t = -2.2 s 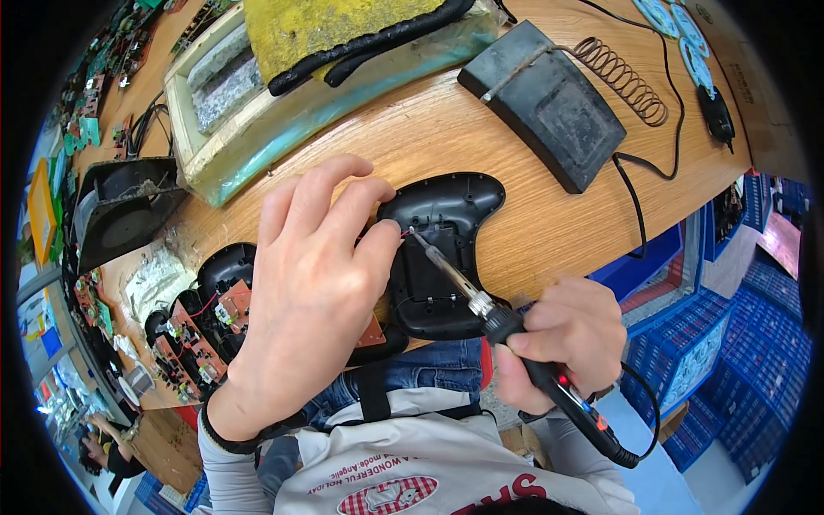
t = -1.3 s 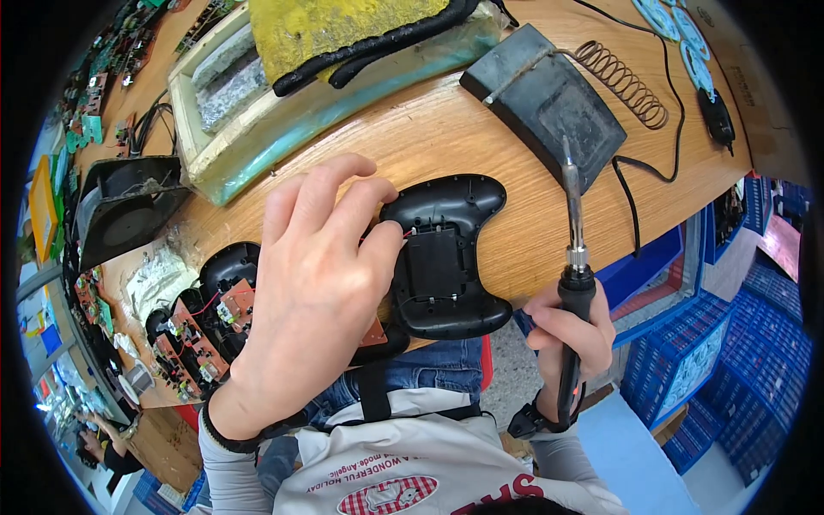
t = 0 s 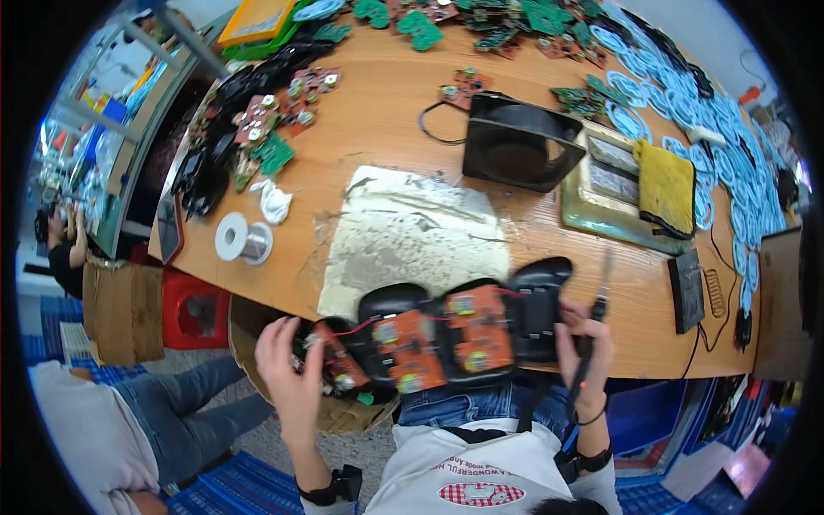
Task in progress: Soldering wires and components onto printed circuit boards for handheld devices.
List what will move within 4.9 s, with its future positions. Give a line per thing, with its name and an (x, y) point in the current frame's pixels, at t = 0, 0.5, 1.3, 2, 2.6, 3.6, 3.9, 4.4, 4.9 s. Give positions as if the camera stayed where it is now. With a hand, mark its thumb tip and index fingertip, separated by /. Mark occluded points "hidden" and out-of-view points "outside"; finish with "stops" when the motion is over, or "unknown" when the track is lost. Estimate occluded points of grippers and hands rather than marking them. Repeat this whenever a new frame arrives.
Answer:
soldering iron: (596, 315) (621, 347) (682, 369) (680, 375) (678, 381) (690, 362) (692, 363) (721, 387) (745, 378)
row of black controller shells with wired circuit boards: (438, 335) (319, 379) hidden hidden hidden hidden hidden hidden hidden
black controller shell: hidden hidden (680, 44) (601, 28) outside (683, 70) (641, 65) (656, 46) (647, 50)
left hand: (315, 346)/(293, 327) (209, 364)/(186, 350) (639, 106)/(643, 88) (601, 44)/(604, 20) outside (685, 31)/(691, 47) (655, 49)/(649, 61) (653, 24)/(646, 34) (635, 27)/(635, 33)
right hand: (554, 330)/(570, 330) (583, 359)/(598, 358) (665, 358)/(670, 366) (660, 334)/(670, 342) (662, 363)/(673, 369) (678, 351)/(682, 359) (686, 366)/(684, 371) (725, 377)/(722, 384) (740, 396)/(739, 404)

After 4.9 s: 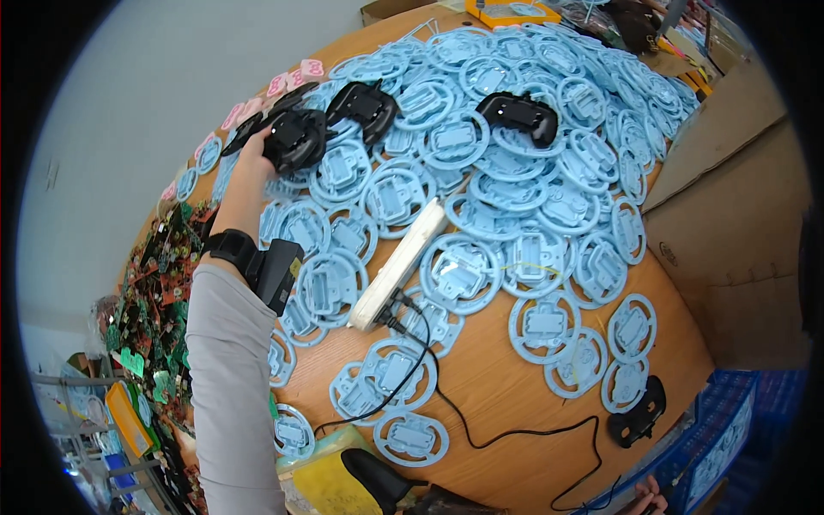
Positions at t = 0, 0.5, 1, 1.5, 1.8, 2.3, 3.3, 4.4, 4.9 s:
soldering iron: (629, 503) (667, 487) (658, 461) (645, 460) (649, 442) (654, 436) (667, 436) (658, 449) (665, 461)
black controller shell: (296, 139) (203, 365) outside outside stops
black controller shell: hidden (213, 334) outside hidden hidden hidden hidden hidden hidden
black controller shell: hidden (210, 305) outside outside stops
bunch of black controller shells: (264, 118) (264, 118) (264, 118) (264, 118) (265, 120) (243, 141) (314, 404) stops
black controller shell: hidden hidden (177, 233) hidden hidden hidden (203, 230) (268, 357) (268, 357)
left hand: (265, 125)/(275, 127) (154, 339)/(171, 319) outside (247, 422)/(225, 391) (267, 163)/(264, 104) (228, 184)/(242, 133) (216, 251)/(204, 221) (232, 271)/(227, 224) (356, 108)/(380, 74)
right hand: (647, 496)/(651, 498) (663, 474)/(660, 474) (644, 467)/(641, 468) (626, 464)/(629, 465) (615, 471)/(628, 461) (627, 458)/(637, 439) (642, 455)/(652, 450) (629, 472)/(646, 456) (630, 482)/(643, 470)

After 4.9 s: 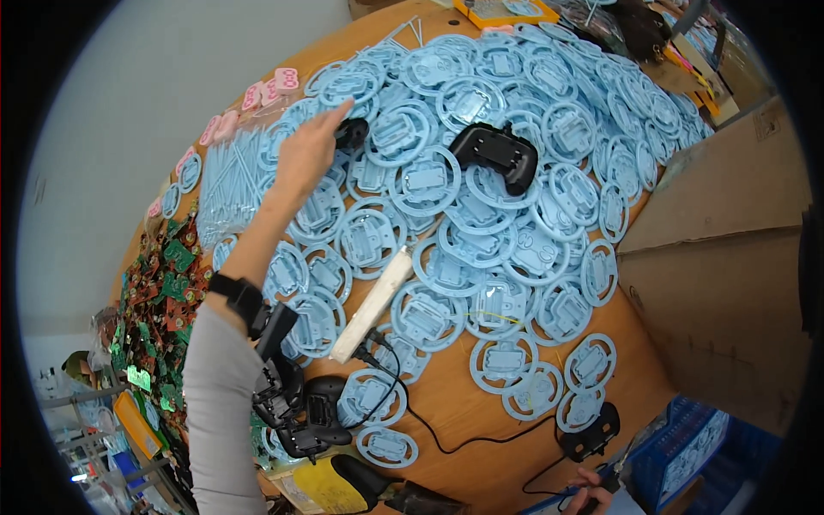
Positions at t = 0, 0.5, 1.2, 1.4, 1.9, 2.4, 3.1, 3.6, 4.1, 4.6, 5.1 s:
soldering iron: (606, 483) (606, 482) (615, 489) (617, 496) (603, 498) (532, 509) outside outside outside outside outside
black controller shell: (348, 134) (337, 170) (481, 135) (461, 121) outside outside outside outside outside outside outside
black controller shell: (496, 154) (496, 154) (496, 149) (470, 118) outside outside stops
left hand: (332, 139)/(355, 102) (352, 215)/(345, 153) (475, 161)/(496, 134) (451, 149)/(450, 109) outside outside (388, 502)/(392, 499) outside outside outside outside
right hand: (574, 495)/(585, 488) (577, 494)/(589, 486) (583, 503)/(595, 497) (591, 505)/(601, 503) (579, 506)/(586, 501) (518, 512)/(523, 508) outside outside outside outside outside

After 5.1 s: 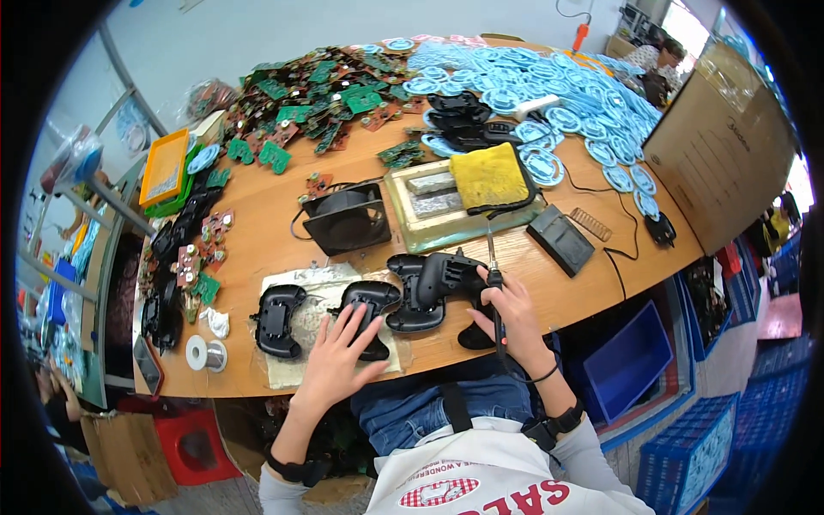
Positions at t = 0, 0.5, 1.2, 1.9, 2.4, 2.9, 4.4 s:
soldering iron: (494, 283) (521, 297) (518, 329) (539, 312) (447, 319) (480, 322) (530, 302)
black controller shell: (451, 276) (451, 276) (451, 276) (415, 280) (329, 322) (344, 304) (386, 307)
black controller shell: (415, 296) (419, 298) (444, 315) (432, 317) (414, 314) (453, 324) (443, 306)
black controller shell: (487, 322) (509, 305) (522, 302) (509, 294) (520, 289) (520, 289) (515, 280)
black controller shell: (364, 315) (328, 316) stops
left hand: (376, 367)/(379, 322) (412, 343)/(417, 319) (455, 346)/(448, 321) (413, 304)/(403, 254) (318, 324)/(323, 303) (334, 311)/(286, 290) (475, 361)/(479, 324)
right hand: (477, 313)/(488, 305) (502, 323)/(515, 314) (505, 359)/(514, 346) (520, 337)/(532, 332) (444, 349)/(444, 339) (480, 349)/(479, 340) (513, 326)/(523, 318)

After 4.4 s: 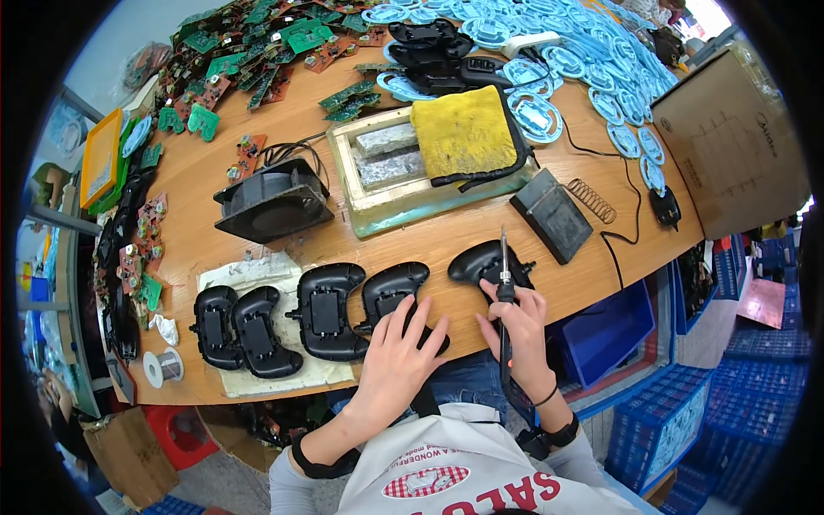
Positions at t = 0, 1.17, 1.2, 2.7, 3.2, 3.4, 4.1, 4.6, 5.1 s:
soldering iron: (506, 296) (485, 287) (485, 286) (522, 289) (521, 292) (523, 294) (532, 284) (546, 292) (417, 389)
black controller shell: (489, 270) (476, 275) (476, 273) (472, 280) stops
black controller shell: (218, 327) (218, 320) (221, 320) (249, 336) stops
strand of solder wire: hidden hidden hidden hidden hidden hidden (193, 422) (235, 408) (385, 423)
left hand: (439, 362)/(444, 322) (249, 341)/(220, 314) (255, 343)/(225, 316) (92, 284)/(90, 282) (105, 288)/(97, 283) (111, 333)/(104, 323) (175, 421)/(179, 407) (201, 410)/(218, 394) (382, 447)/(385, 436)
right hand: (484, 322)/(497, 317) (464, 319)/(476, 314) (463, 319)/(475, 314) (499, 303)/(508, 309) (502, 305)/(508, 308) (500, 306)/(508, 306) (516, 298)/(519, 301) (521, 308)/(533, 310) (396, 420)/(407, 426)

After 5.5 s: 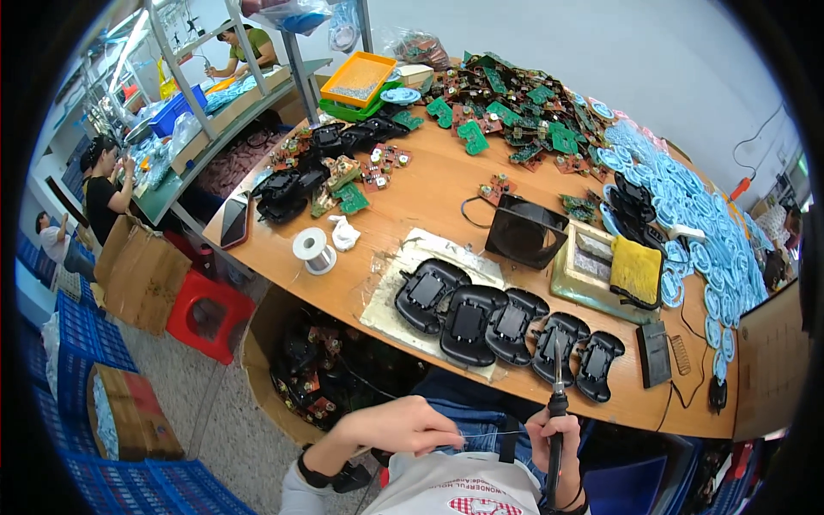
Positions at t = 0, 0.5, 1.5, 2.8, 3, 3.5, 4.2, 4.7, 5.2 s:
soldering iron: (558, 404) (601, 372) (593, 351) (578, 376) (575, 373) (550, 365) (532, 369) (545, 382) (543, 378)
black controller shell: (430, 294) (430, 294) (430, 294) (390, 279) (381, 294) (411, 292) stops
strand of solder wire: (489, 434) hidden hidden (530, 382) (530, 378) (508, 372) (492, 391) (470, 412) (474, 405)
left hand: (452, 443)/(452, 445) (343, 246)/(343, 234) (388, 154)/(389, 145) (431, 299)/(447, 279) (384, 286)/(386, 261) (451, 338)/(463, 296) (482, 400)/(483, 394) (412, 404)/(417, 405) (283, 268)/(277, 270)
right hand: (523, 423)/(546, 425) (566, 391)/(584, 395) (556, 367)/(579, 370) (536, 388)/(562, 384) (532, 385)/(560, 381) (511, 378)/(537, 374) (493, 399)/(511, 385) (510, 404)/(527, 400) (512, 399)/(524, 397)

